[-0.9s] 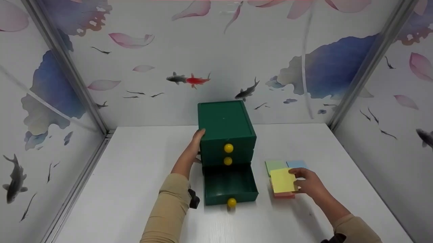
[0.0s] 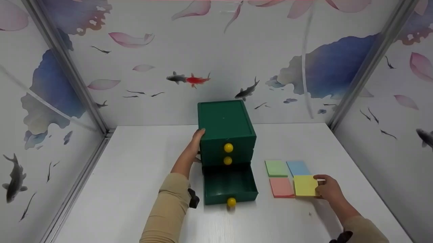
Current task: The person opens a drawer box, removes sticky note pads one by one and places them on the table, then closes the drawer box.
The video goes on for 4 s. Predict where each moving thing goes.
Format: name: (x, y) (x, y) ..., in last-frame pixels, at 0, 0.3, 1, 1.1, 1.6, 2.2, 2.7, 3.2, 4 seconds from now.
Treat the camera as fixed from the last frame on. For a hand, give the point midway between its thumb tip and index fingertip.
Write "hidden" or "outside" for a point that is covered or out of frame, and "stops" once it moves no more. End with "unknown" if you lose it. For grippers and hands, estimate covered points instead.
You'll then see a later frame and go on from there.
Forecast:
right hand: (318, 183) (319, 185) (317, 186) (317, 186) (316, 173) (302, 172) (301, 174) (304, 171) (298, 169)

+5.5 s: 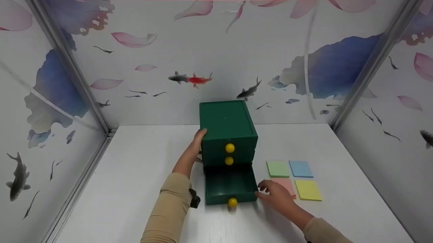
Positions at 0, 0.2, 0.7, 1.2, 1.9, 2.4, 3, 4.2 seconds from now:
green drawer with yellow knob: (231, 186) (231, 186) (231, 184) (231, 181) (230, 181) (229, 177) (228, 174) (227, 170)
right hand: (258, 191) (258, 191) (258, 190) (257, 185) (257, 189) (256, 181) (255, 174) (253, 167)

